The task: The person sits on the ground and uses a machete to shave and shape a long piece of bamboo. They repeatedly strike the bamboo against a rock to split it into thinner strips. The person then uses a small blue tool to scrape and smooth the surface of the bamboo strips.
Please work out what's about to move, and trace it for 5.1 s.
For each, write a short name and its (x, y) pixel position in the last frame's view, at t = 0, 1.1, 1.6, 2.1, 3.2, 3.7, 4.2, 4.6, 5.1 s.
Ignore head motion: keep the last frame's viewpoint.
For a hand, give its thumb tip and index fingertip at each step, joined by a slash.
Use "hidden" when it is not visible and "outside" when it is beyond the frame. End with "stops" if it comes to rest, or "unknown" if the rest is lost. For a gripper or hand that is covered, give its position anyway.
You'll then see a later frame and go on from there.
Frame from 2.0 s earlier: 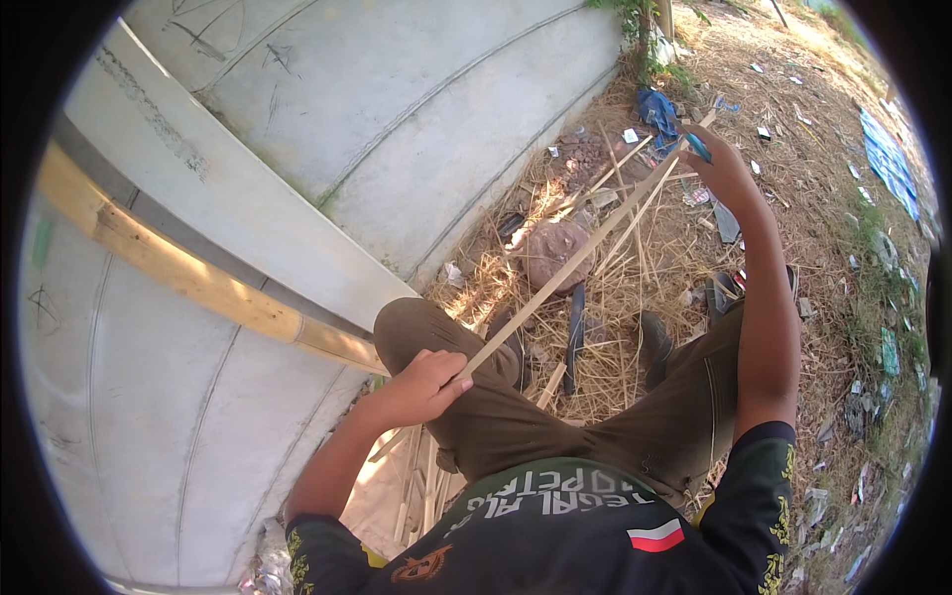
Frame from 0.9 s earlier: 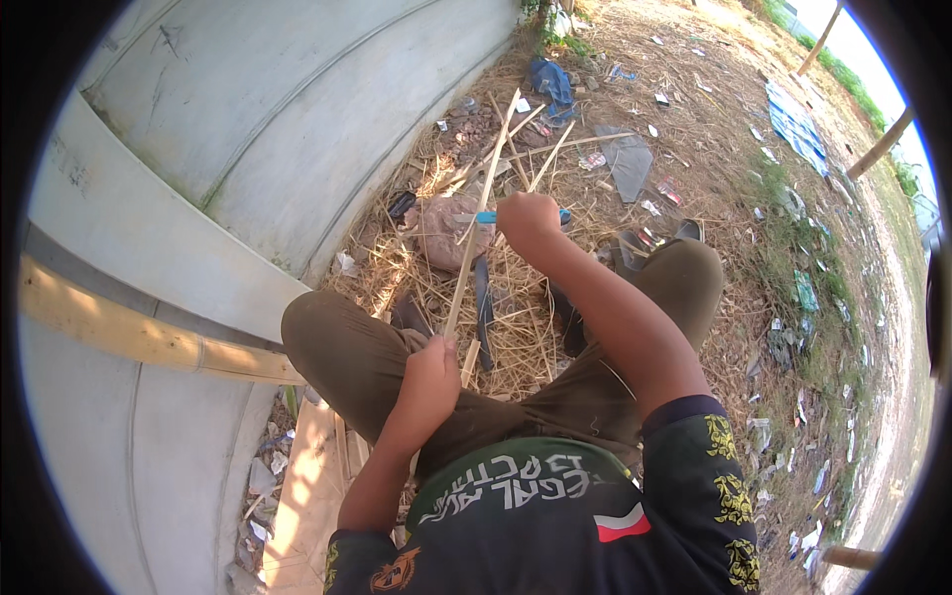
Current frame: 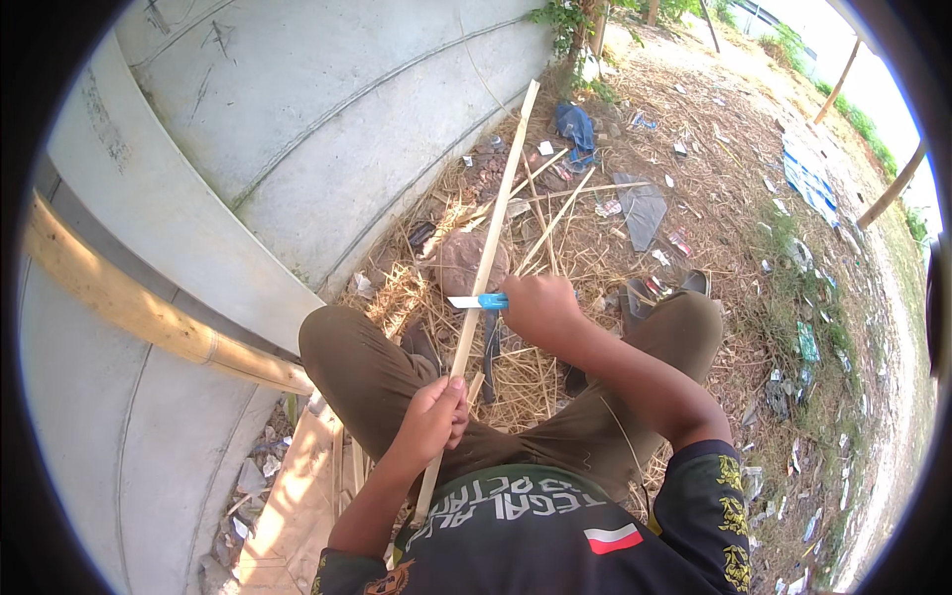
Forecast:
long bamboo strip: (476, 297) (514, 271) (502, 262) (509, 267) (393, 306) (395, 249) (339, 180) (344, 139) (324, 170)
blue utility knife: (492, 300) (568, 215) (553, 223) (605, 128) (534, 352) stops
black machete: (489, 350) (489, 350) (489, 350) (489, 350) (490, 329) (489, 337) (488, 341) (487, 339) (491, 332)
left hand: (459, 380)/(459, 404) (481, 382)/(474, 417) (460, 391)/(457, 420) (453, 413)/(448, 446) (391, 320)/(408, 295) (318, 254)/(386, 278) (382, 150)/(390, 177) (359, 108)/(370, 149) (326, 136)/(350, 170)
right hand: (517, 298)/(524, 301) (588, 215)/(591, 219) (555, 221)/(562, 225) (602, 142)/(603, 144) (479, 384)/(488, 383) (473, 387)/(486, 389) (483, 392)/(491, 391) (479, 384)/(497, 380) (485, 368)/(499, 374)

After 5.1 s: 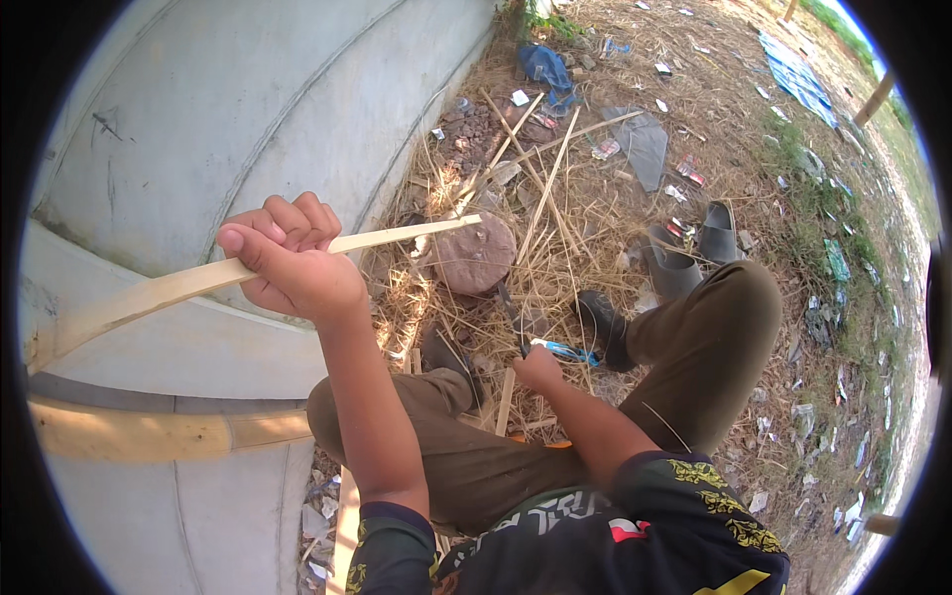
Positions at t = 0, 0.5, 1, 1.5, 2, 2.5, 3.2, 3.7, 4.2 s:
long bamboo strip: (238, 269) (214, 286) (233, 306) (294, 281) (315, 261) (300, 241) (309, 240) (308, 243) (302, 243)
black machete: (513, 320) (479, 277) (477, 327) (487, 353) (525, 236) (457, 240) (393, 234) (404, 233) (447, 258)
left hand: (216, 229)/(274, 246) (214, 239)/(264, 255) (212, 258)/(258, 280) (205, 258)/(256, 277) (174, 280)/(245, 277) (170, 237)/(236, 252) (170, 241)/(229, 263) (169, 246)/(229, 265) (171, 256)/(233, 266)
right hand: (516, 361)/(533, 363) (492, 311)/(510, 315) (496, 336)/(517, 338) (498, 371)/(515, 377) (516, 300)/(520, 314) (482, 277)/(493, 286) (443, 281)/(461, 279) (445, 275)/(461, 278) (462, 280)/(474, 282)

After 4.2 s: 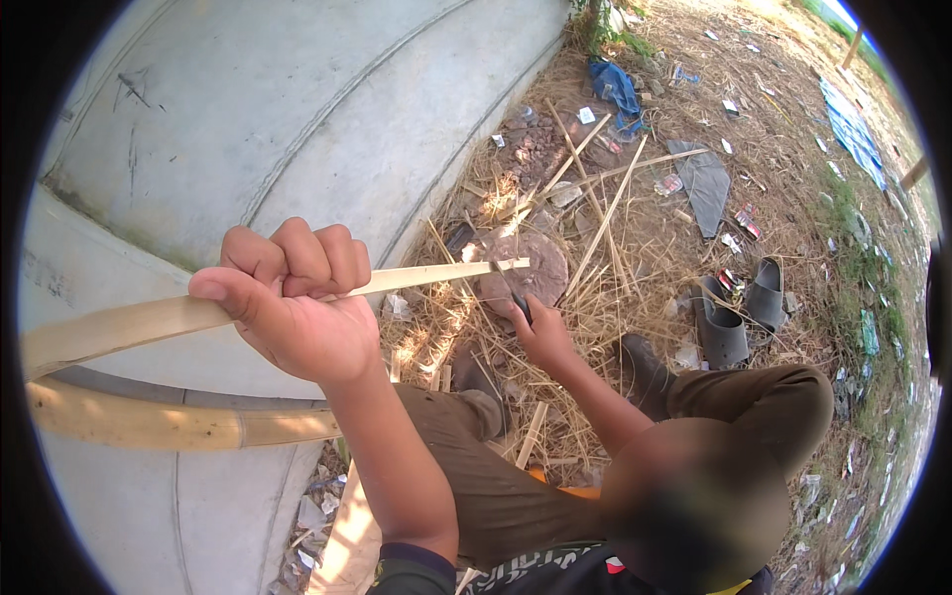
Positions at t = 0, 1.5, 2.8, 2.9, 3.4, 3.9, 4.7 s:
long bamboo strip: (366, 283) (344, 270) (340, 272) (342, 267) (332, 247) (390, 245) (423, 225)
black machete: (506, 283) (538, 285) (486, 271) (470, 268) (463, 259) (506, 270) (533, 252)
left hand: (185, 288)/(270, 292) (154, 302)/(252, 278) (170, 291)/(236, 277) (174, 298)/(235, 268) (178, 264)/(230, 251) (172, 268)/(278, 246) (192, 212)/(304, 217)
right hand: (516, 307)/(526, 309) (538, 315)/(542, 334) (501, 310)/(506, 326) (494, 317)/(500, 331) (487, 319)/(497, 328) (508, 296)/(510, 310) (540, 284)/(546, 308)

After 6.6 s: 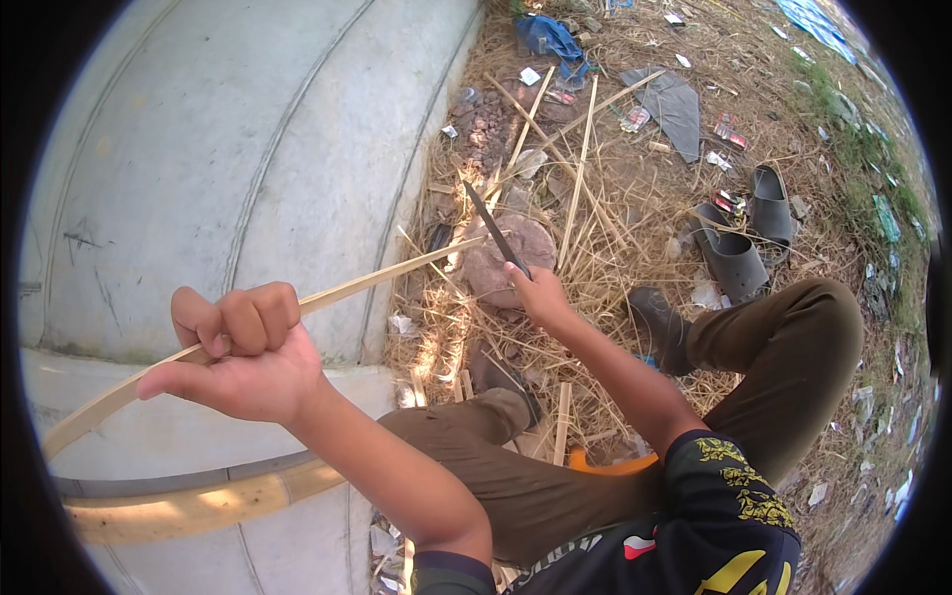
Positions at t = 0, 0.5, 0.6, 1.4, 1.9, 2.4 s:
long bamboo strip: (305, 305) (302, 309) (309, 303) (302, 310) (316, 340) (312, 360)
black machete: (497, 235) (514, 215) (514, 221) (466, 243) (552, 258) (571, 263)
left hand: (133, 394)/(211, 345) (135, 395)/(212, 346) (138, 396)/(215, 344) (142, 400)/(213, 354) (129, 517)/(168, 482) (183, 431)/(204, 415)
right hand: (510, 261)/(514, 287) (515, 260)/(519, 276) (512, 271)/(519, 286) (501, 280)/(513, 293) (583, 299)/(594, 294) (613, 361)/(617, 345)

